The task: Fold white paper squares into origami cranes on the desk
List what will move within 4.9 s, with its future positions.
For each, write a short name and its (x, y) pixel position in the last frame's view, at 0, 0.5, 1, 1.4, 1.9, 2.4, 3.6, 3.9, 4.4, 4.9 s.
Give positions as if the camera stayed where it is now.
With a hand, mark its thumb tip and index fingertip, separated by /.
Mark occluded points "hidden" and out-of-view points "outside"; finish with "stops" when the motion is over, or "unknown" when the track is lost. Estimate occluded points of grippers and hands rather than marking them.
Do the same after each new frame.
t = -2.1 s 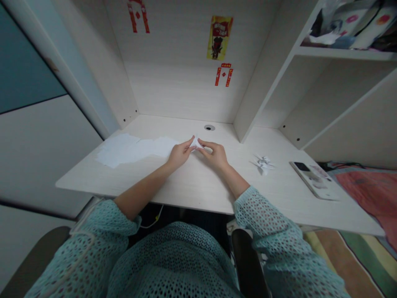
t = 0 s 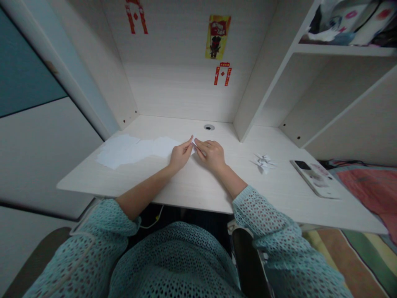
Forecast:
right hand: (198, 149)/(194, 141) (197, 149)/(192, 139) (203, 140)/(198, 139) (198, 147)/(193, 143) (197, 149)/(204, 133) (199, 147)/(199, 139) (202, 144)/(201, 138) (200, 145)/(198, 141) (198, 148)/(195, 144) (199, 148)/(196, 143)

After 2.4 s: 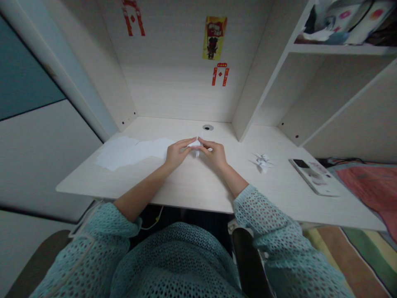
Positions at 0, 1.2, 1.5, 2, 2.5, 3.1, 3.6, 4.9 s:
left hand: (194, 148)/(197, 140) (194, 146)/(194, 137) (196, 149)/(196, 141) (194, 147)/(196, 141) (193, 146)/(194, 141) (195, 147)/(194, 146) (195, 147)/(195, 149) (196, 148)/(192, 153)

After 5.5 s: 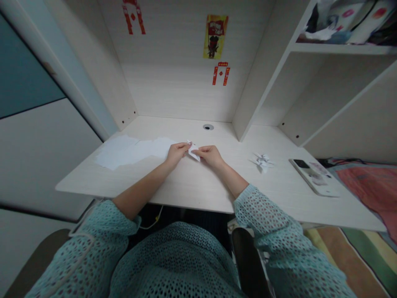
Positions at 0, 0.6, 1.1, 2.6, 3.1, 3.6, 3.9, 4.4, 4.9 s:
right hand: (192, 151)/(198, 158) (193, 151)/(199, 158) (191, 151)/(199, 158) (192, 150)/(200, 157) (193, 150)/(195, 156) (194, 149)/(193, 153) (197, 146)/(197, 149) (194, 149)/(198, 142) (198, 145)/(198, 139)

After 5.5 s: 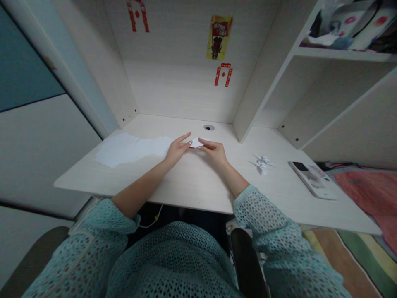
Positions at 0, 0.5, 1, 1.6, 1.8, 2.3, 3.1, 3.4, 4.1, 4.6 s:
left hand: (194, 143)/(191, 134) (197, 147)/(197, 145) (197, 147)/(196, 145) (197, 145)/(195, 144) (195, 144)/(193, 144) (195, 145)/(192, 138) (196, 143)/(195, 140) (196, 143)/(196, 140) (196, 144)/(196, 140) (197, 144)/(195, 137)

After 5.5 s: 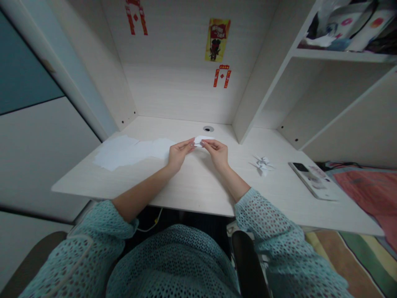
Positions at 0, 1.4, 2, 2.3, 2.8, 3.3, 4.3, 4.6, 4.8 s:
left hand: (194, 144)/(194, 138) (199, 150)/(195, 142) (198, 150)/(198, 143) (197, 151)/(198, 142) (197, 151)/(198, 141) (201, 153)/(201, 143) (194, 145)/(187, 135) (194, 147)/(192, 135) (193, 147)/(193, 142)
right hand: (203, 144)/(203, 142) (201, 146)/(208, 148) (204, 144)/(211, 146) (205, 143)/(209, 144) (204, 144)/(209, 144) (209, 142)/(208, 140) (198, 148)/(197, 144) stops

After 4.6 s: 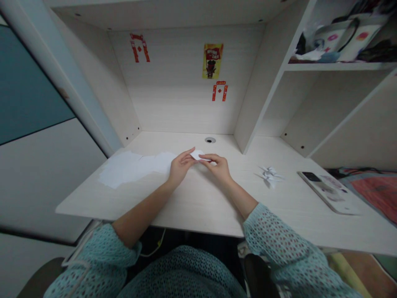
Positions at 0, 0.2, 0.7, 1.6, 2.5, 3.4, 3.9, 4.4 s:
left hand: (197, 161)/(194, 149) (195, 160)/(196, 156) stops

